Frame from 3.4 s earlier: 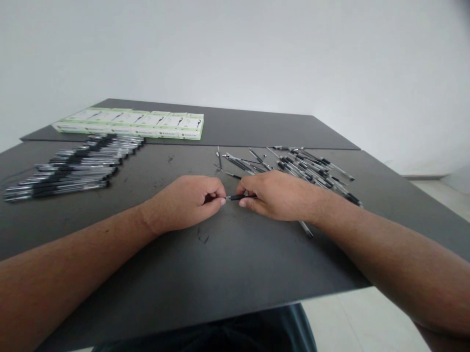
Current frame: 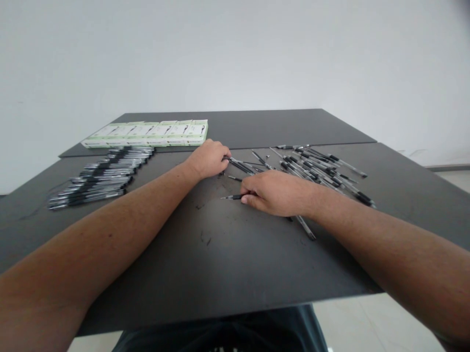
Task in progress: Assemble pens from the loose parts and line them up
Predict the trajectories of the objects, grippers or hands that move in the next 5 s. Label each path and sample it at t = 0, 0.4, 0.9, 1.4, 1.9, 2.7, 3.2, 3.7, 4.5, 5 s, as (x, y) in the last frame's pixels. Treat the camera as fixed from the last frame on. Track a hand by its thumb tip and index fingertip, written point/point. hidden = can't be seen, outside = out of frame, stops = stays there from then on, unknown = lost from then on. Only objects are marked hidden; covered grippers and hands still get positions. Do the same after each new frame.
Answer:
clear pen with black grip: (239, 197) (239, 197) (240, 195) (243, 186) (243, 188) (239, 198) stops
small silver pen tip: hidden hidden (221, 160) (214, 182) (219, 189) (224, 199) stops
left hand: (227, 161)/(230, 158) (229, 161)/(230, 162) (220, 161)/(220, 160) (213, 183)/(213, 180) (217, 192)/(221, 189) (223, 201)/(225, 201) (224, 204)/(227, 194) (223, 203)/(224, 202) (223, 201)/(224, 202) (222, 200)/(221, 204)
right hand: (244, 201)/(245, 200) (245, 201)/(246, 201) (245, 200)/(245, 199) (248, 189)/(250, 189) (247, 191)/(248, 191) (243, 202)/(242, 202) stops

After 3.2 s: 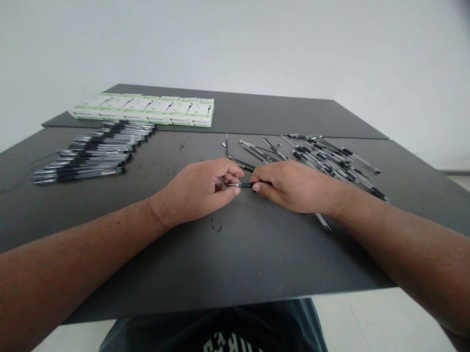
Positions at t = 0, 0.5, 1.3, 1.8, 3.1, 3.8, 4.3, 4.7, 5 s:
clear pen with black grip: (250, 185) (250, 185) (251, 185) (251, 184) (250, 184) (253, 181) (257, 173) stops
left hand: (236, 190)/(239, 180) (234, 189)/(234, 188) (235, 187)/(234, 188) (235, 186)/(231, 190) (233, 184)/(227, 196) (220, 172)/(214, 182) (211, 164)/(204, 166) (210, 153)/(203, 155) (209, 150)/(204, 152)
right hand: (255, 187)/(253, 190) (256, 187)/(254, 191) (256, 188)/(255, 192) (257, 188)/(256, 190) (256, 189)/(255, 189) (260, 184)/(259, 184) (264, 176)/(263, 176) stops

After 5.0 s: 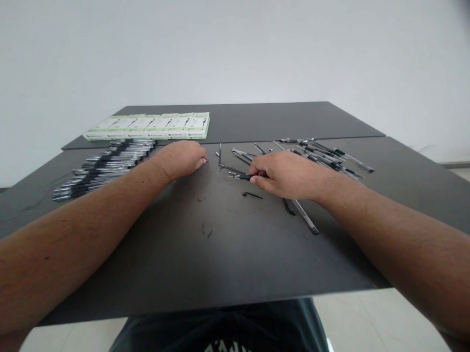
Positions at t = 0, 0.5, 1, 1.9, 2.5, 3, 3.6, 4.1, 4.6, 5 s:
clear pen with black grip: (247, 177) (246, 177) (246, 177) (247, 178) (246, 182) (244, 182) (240, 190) stops
small silver pen tip: (217, 154) (218, 153) (219, 153) (219, 166) (219, 181) (220, 184) (225, 192) stops
left hand: (204, 160)/(201, 162) (214, 152)/(215, 152) (213, 154)/(214, 157) (218, 170)/(217, 167) (219, 182)/(219, 181) (222, 187)/(219, 184) (225, 194)/(222, 194) stops
right hand: (253, 180)/(252, 179) (253, 180)/(252, 180) (253, 181)/(252, 181) (254, 182)/(252, 181) (252, 186)/(252, 184) (250, 186)/(251, 186) (246, 194)/(246, 193) (244, 192)/(249, 198) stops

